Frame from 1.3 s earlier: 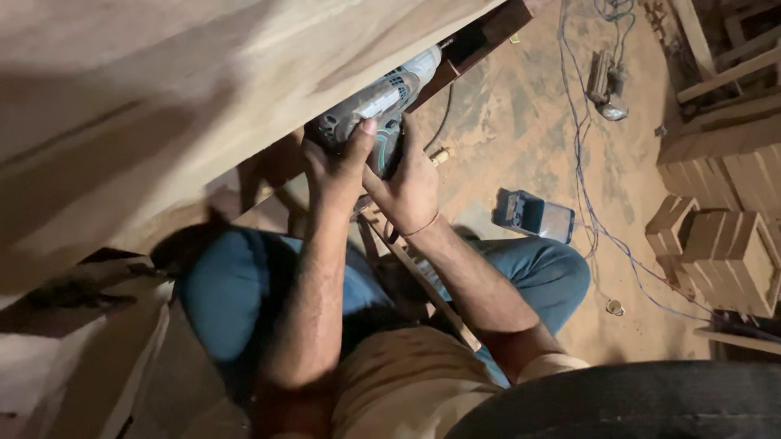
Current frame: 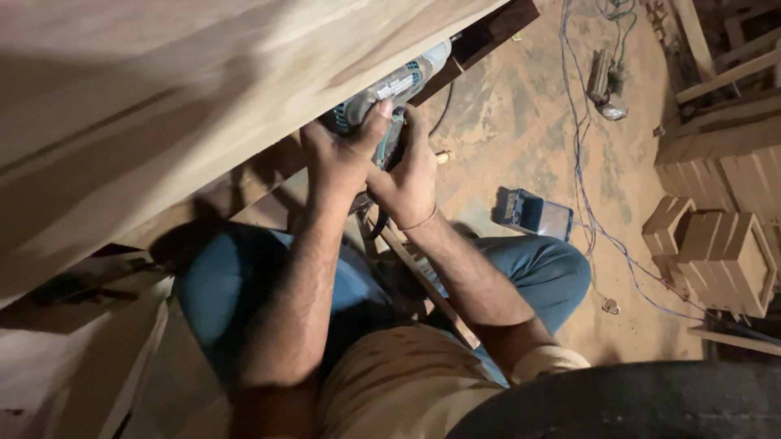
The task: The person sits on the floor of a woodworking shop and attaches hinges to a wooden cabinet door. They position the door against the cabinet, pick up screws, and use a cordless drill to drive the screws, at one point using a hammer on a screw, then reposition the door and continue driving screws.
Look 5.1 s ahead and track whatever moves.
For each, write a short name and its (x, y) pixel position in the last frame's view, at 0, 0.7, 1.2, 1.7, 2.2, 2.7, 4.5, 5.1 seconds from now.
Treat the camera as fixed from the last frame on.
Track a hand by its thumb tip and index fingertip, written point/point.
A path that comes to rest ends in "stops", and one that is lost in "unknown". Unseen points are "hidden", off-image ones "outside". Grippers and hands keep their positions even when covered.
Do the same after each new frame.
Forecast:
teal and grey drill: (383, 95) (377, 100) (382, 98) (379, 101) (378, 102) (382, 104) (474, 182) (474, 182)
left hand: (385, 108)/(348, 72) (381, 118)/(357, 89) (383, 122)/(362, 94) (385, 126)/(356, 92) (383, 125)/(361, 94) (383, 131)/(361, 104) (422, 99)/(398, 70) (476, 84)/(460, 36)
right hand: (358, 153)/(406, 100) (354, 164)/(415, 102) (361, 169)/(402, 120) (357, 163)/(407, 111) (356, 164)/(403, 115) (359, 174)/(416, 112) (525, 207)/(532, 204) (504, 210)/(507, 206)

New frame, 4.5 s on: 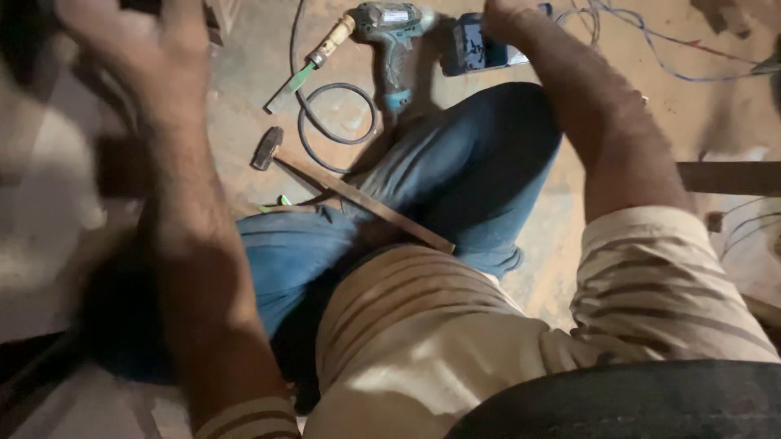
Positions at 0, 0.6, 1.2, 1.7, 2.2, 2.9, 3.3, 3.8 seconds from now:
teal and grey drill: (390, 29) (390, 29) (390, 29) (390, 29) (384, 25) outside (341, 108) (301, 145)
small metal screw: hidden hidden hidden (303, 28) hidden hidden outside (162, 18)
left hand: outside outside outside (302, 27)/(296, 16) (134, 33)/(141, 46) outside outside outside
right hand: (475, 31)/(484, 20) (456, 44)/(459, 35) outside (299, 41)/(303, 24) (375, 56)/(384, 34) (369, 26)/(401, 16) (350, 138)/(344, 94) (317, 156)/(284, 114)

